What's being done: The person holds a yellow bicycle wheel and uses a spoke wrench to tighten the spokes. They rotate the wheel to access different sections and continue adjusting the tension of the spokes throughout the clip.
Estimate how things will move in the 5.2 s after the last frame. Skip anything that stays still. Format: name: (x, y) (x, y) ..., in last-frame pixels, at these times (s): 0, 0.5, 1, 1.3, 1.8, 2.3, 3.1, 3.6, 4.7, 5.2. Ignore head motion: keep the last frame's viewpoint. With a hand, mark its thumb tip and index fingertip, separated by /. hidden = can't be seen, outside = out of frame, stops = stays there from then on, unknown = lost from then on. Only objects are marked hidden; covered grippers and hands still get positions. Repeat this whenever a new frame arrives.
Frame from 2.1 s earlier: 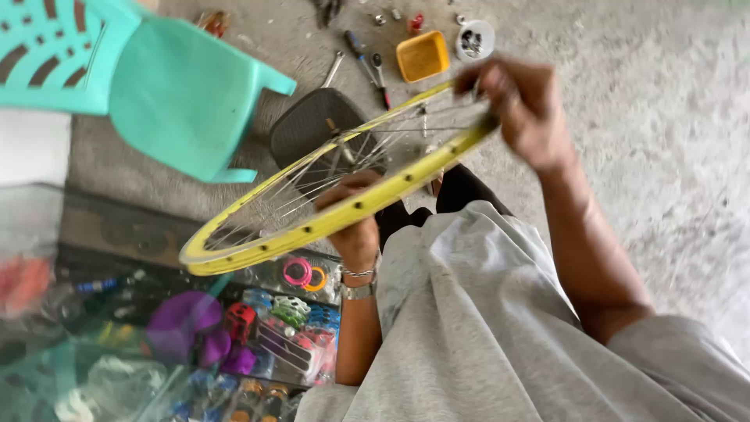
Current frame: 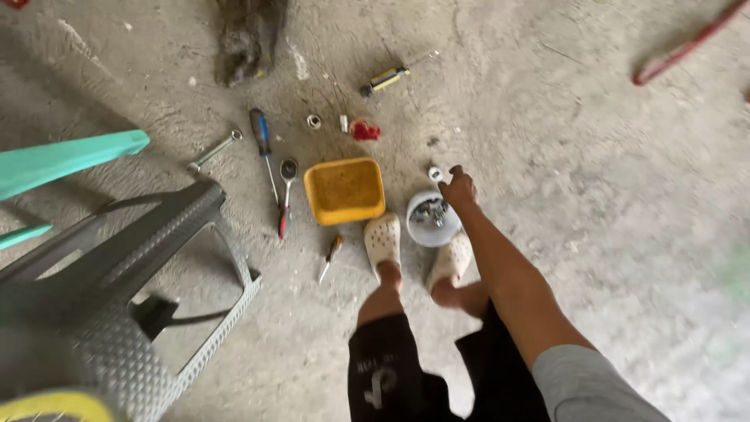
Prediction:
round silver spoke wrench: (436, 175) (453, 185) (429, 359) hidden hidden hidden hidden hidden hidden hidden
right hand: (439, 181)/(450, 172) (441, 191)/(458, 182) (406, 354)/(415, 340) unknown

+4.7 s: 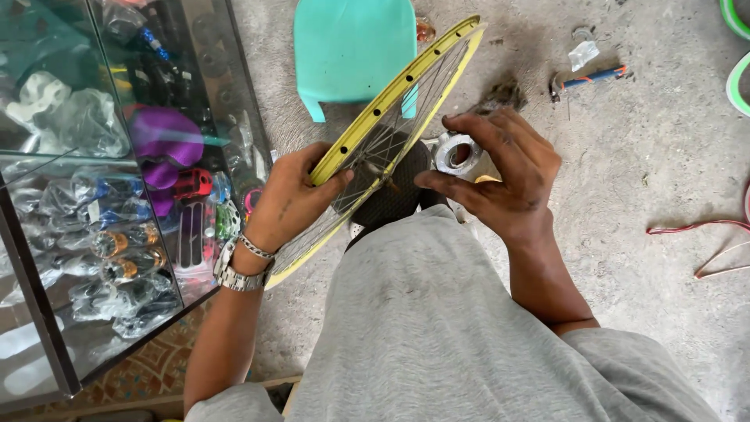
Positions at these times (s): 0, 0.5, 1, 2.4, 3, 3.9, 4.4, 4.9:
yellow bicycle wheel: (375, 152) (373, 149) (375, 139) (386, 137) (388, 132) (390, 129) (395, 129) (409, 127)
round silver spoke wrench: (457, 154) (433, 145) (373, 140) (374, 148) (381, 152) (379, 154) (383, 150) (388, 157)
left hand: (350, 174)/(347, 161) (354, 168)/(351, 144) (354, 167)/(348, 141) (366, 172)/(361, 151) (374, 169)/(363, 144) (376, 176)/(361, 148) (377, 176)/(354, 149) (393, 165)/(369, 134)
right hand: (415, 176)/(455, 122) (403, 181)/(430, 119) (356, 164)/(377, 126) (355, 165)/(375, 145) (349, 155)/(376, 148) (378, 148)/(383, 135) (396, 145)/(374, 136) (384, 174)/(377, 133)

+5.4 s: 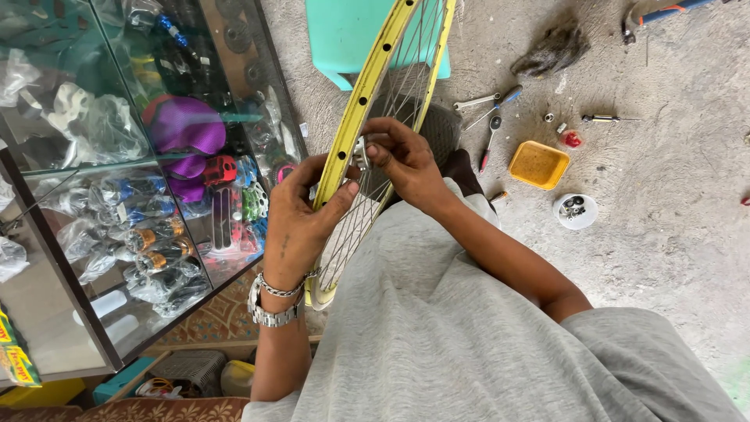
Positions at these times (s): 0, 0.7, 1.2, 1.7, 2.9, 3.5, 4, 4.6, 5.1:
yellow bicycle wheel: (377, 135) (384, 131) (388, 132) (388, 127) (386, 121) (386, 119) (387, 115) (391, 127) (397, 132)
round silver spoke wrench: (362, 154) (368, 156) (369, 154) (372, 153) (373, 148) (379, 132) (380, 130) (392, 138) (410, 147)
left hand: (358, 185)/(348, 160) (363, 185)/(345, 146) (363, 185)/(346, 150) (364, 181)/(345, 142) (363, 178)/(349, 144) (356, 162)/(362, 151) (368, 152)/(349, 141) (382, 158)/(362, 148) (402, 170)/(378, 171)
right hand: (367, 145)/(356, 129) (373, 140)/(358, 137) (385, 145)/(366, 134) (359, 182)/(355, 130) (364, 173)/(358, 128) (383, 133)/(363, 119) (378, 134)/(366, 109) (396, 140)/(378, 121) (404, 154)/(393, 134)

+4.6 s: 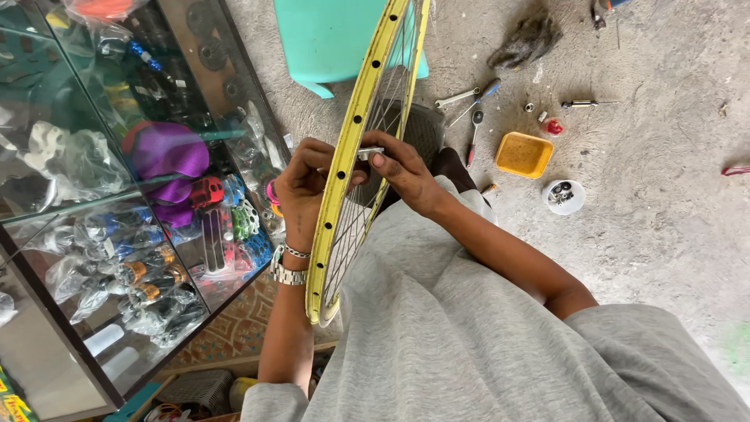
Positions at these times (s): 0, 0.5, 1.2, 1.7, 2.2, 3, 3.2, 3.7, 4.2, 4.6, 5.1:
yellow bicycle wheel: (367, 143) (373, 148) (384, 154) (382, 154) (383, 155) (382, 157) (382, 157) (379, 156) (377, 158) (372, 176) (339, 195)
round silver spoke wrench: (369, 152) (388, 160) (405, 189) (404, 188) (403, 191) (400, 192) (402, 192) (400, 191) (396, 190) (373, 186) (338, 180)
left hand: (361, 174)/(340, 167) (381, 184)/(358, 187) (372, 213)/(371, 205) (374, 209)/(366, 206) (374, 212)/(372, 211) (368, 211)/(365, 209) (368, 209)/(362, 208) (368, 211)/(362, 211) (361, 211)/(365, 202) (353, 210)/(353, 204) (324, 204)/(308, 205)
right hand: (373, 155)/(354, 137) (383, 167)/(370, 147) (427, 187)/(399, 181) (423, 187)/(397, 183) (422, 188)/(396, 185) (426, 188)/(397, 184) (430, 190)/(399, 184) (420, 190)/(394, 186) (421, 194)/(391, 181) (390, 191)/(368, 181) (343, 177)/(320, 178)

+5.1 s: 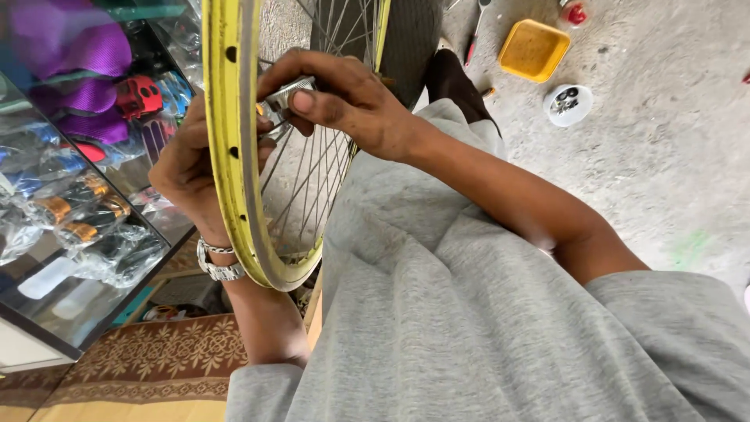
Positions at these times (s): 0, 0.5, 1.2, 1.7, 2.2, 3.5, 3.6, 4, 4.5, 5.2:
yellow bicycle wheel: (293, 123) (300, 120) (303, 110) (303, 101) (310, 102) (287, 113) (284, 113) (280, 110) (290, 110) (294, 102)
round silver spoke wrench: (287, 100) (300, 93) (305, 93) (307, 88) (329, 97) (252, 118) (250, 118) (242, 123) (266, 126) (261, 121)
left hand: (271, 135)/(246, 137) (252, 132)/(244, 107) (270, 126)/(257, 124) (260, 132)/(229, 124) (270, 133)/(262, 110) (210, 190)/(196, 125) (207, 192)/(193, 122) (209, 191)/(198, 124) (229, 196)/(211, 122) (237, 167)/(196, 113)
right hand: (293, 97)/(259, 93) (306, 97)/(268, 92) (316, 94)/(271, 91) (313, 89)/(274, 90) (339, 118)/(288, 71) (252, 157)/(223, 84) (248, 159)/(218, 84) (233, 165)/(205, 87) (223, 147)/(206, 120) (258, 160)/(236, 96)

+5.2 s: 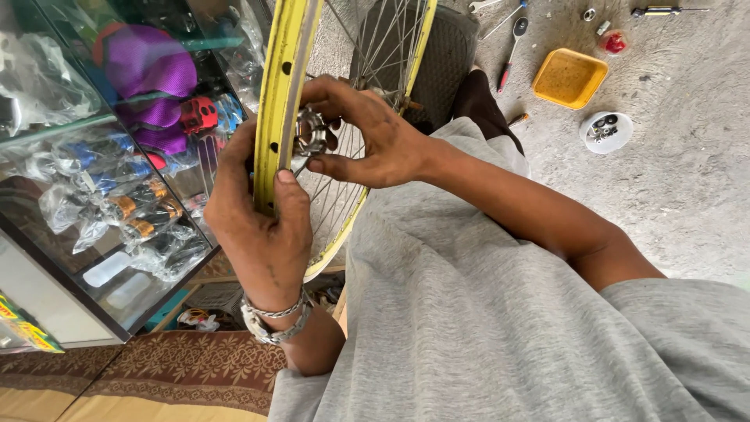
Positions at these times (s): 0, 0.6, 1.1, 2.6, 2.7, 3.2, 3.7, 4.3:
yellow bicycle wheel: (337, 117) (347, 115) (344, 114) (345, 109) (344, 106) (348, 104) (355, 99) (348, 99)
round silver spoke wrench: (308, 132) (318, 126) (319, 126) (317, 130) (321, 131) stops
left hand: (286, 170)/(257, 124) (305, 165)/(288, 133) (307, 151)/(289, 133) (321, 143)/(289, 157) (316, 145)/(289, 156) (308, 149)/(298, 164) (333, 149)/(294, 127) (311, 151)/(288, 136)
right hand: (304, 165)/(290, 112) (330, 141)/(337, 130) (318, 140)/(308, 114) (317, 137)/(329, 131) (316, 140)/(318, 119) (310, 137)/(316, 109) (333, 150)/(327, 131) (318, 136)/(314, 113)

